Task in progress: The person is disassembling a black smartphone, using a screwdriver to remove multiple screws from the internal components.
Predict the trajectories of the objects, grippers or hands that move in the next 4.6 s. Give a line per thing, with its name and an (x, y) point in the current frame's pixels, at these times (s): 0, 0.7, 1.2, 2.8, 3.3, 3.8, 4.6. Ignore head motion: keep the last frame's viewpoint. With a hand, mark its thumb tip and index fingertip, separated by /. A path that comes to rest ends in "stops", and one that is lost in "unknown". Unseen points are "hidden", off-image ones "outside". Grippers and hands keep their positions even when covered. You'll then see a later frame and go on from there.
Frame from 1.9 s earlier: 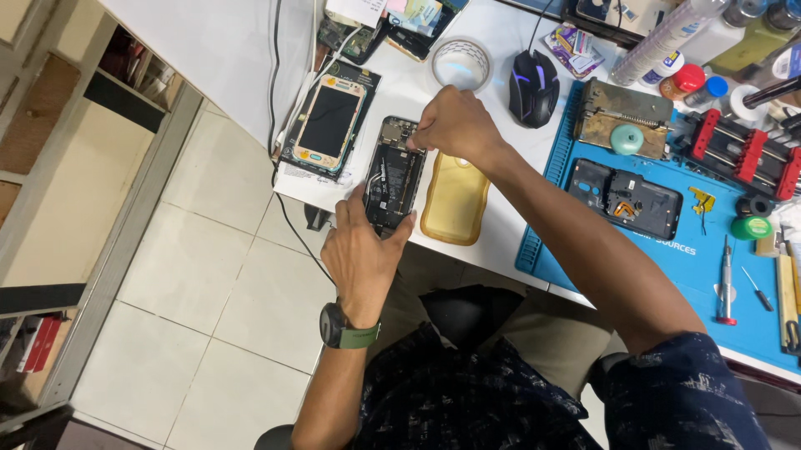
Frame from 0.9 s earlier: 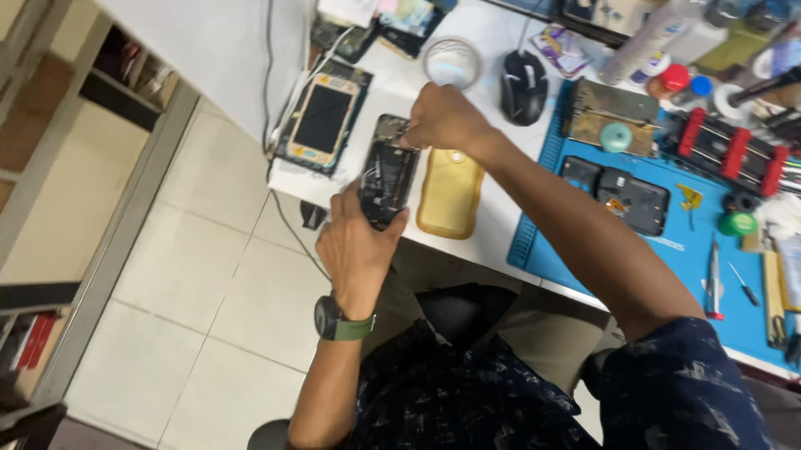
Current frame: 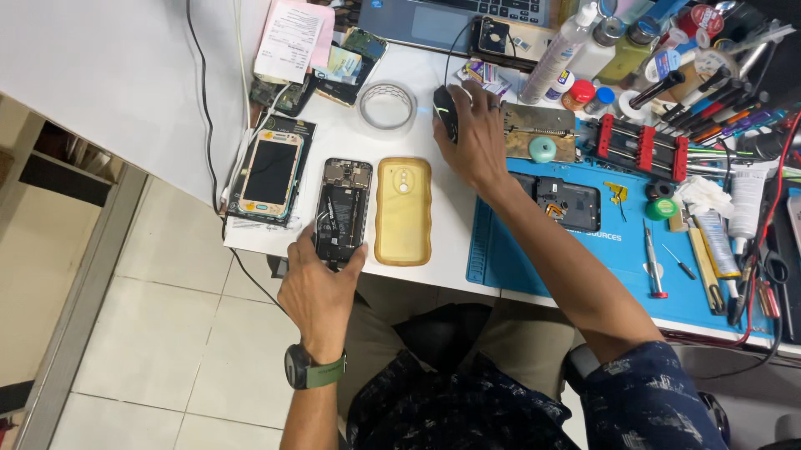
clear tape roll: (387, 109) (387, 109) (387, 109) (405, 83) hidden hidden hidden
right hand: (437, 120)/(450, 90) (431, 116)/(438, 85) (430, 118)/(435, 88) (426, 127)/(429, 114) unknown

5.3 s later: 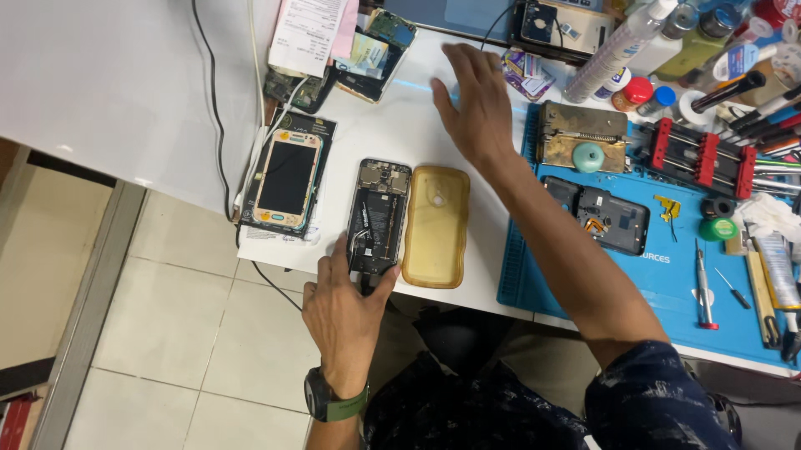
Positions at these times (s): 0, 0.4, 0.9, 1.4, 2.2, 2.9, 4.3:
folded blue-green banknote: (364, 56) (364, 56) (360, 58) outside outside outside hidden
right hand: (431, 85)/(447, 47) (363, 89)/(400, 8) (346, 88)/(364, 36) outside (461, 116)/(475, 82) (472, 116)/(483, 87) (473, 119)/(479, 89)

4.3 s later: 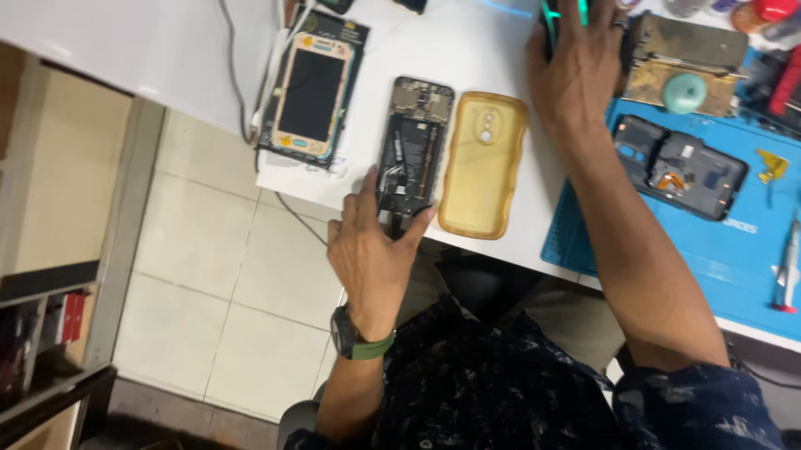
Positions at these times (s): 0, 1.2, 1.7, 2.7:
black wired computer mouse: (564, 20) (587, 8) (598, 7) (597, 8)

